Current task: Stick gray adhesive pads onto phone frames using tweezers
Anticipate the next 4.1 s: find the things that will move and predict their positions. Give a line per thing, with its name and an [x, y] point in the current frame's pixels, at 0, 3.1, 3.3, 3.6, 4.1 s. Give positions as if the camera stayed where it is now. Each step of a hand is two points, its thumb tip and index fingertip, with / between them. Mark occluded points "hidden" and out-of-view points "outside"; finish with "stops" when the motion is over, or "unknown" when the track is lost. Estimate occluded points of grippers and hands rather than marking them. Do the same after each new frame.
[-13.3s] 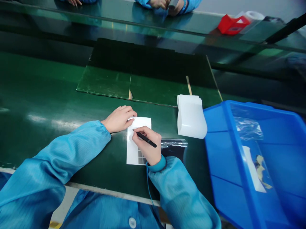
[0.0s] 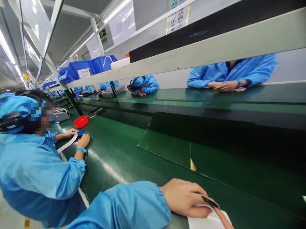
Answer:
black tweezers: [210, 202] outside outside [228, 228] [223, 217]
left hand: [211, 213]/[214, 203] [203, 202]/[208, 201] [203, 203]/[207, 203] [203, 202]/[212, 202] [203, 203]/[213, 203]

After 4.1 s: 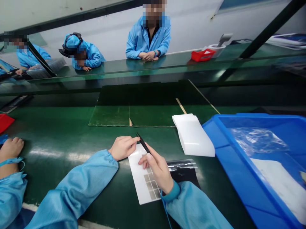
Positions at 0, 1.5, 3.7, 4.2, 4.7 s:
black tweezers: [143, 144] [142, 135] hidden hidden [142, 157]
left hand: [135, 142]/[140, 139] [134, 144]/[137, 130] unknown
right hand: [147, 153]/[141, 142] [145, 153]/[147, 138] unknown

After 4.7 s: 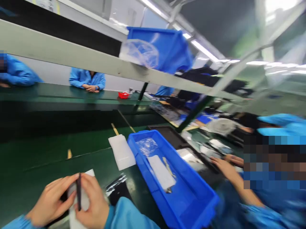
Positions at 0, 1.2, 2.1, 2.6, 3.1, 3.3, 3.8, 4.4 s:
black tweezers: [79, 191] [81, 164] [76, 161] [80, 170] [80, 174] [78, 175] [73, 183] hidden
left hand: [75, 190]/[82, 177] [75, 187]/[83, 182] [71, 164]/[74, 162] [72, 180]/[76, 177] [71, 189]/[77, 184] [72, 190]/[77, 185] [77, 181]/[80, 177] [69, 189]/[74, 187]
right hand: [74, 213]/[75, 179] [77, 195]/[72, 175] [80, 186]/[79, 177] [82, 187]/[87, 166] [84, 188]/[83, 170] [84, 187]/[81, 171] [82, 186]/[78, 175] [83, 188]/[79, 177]

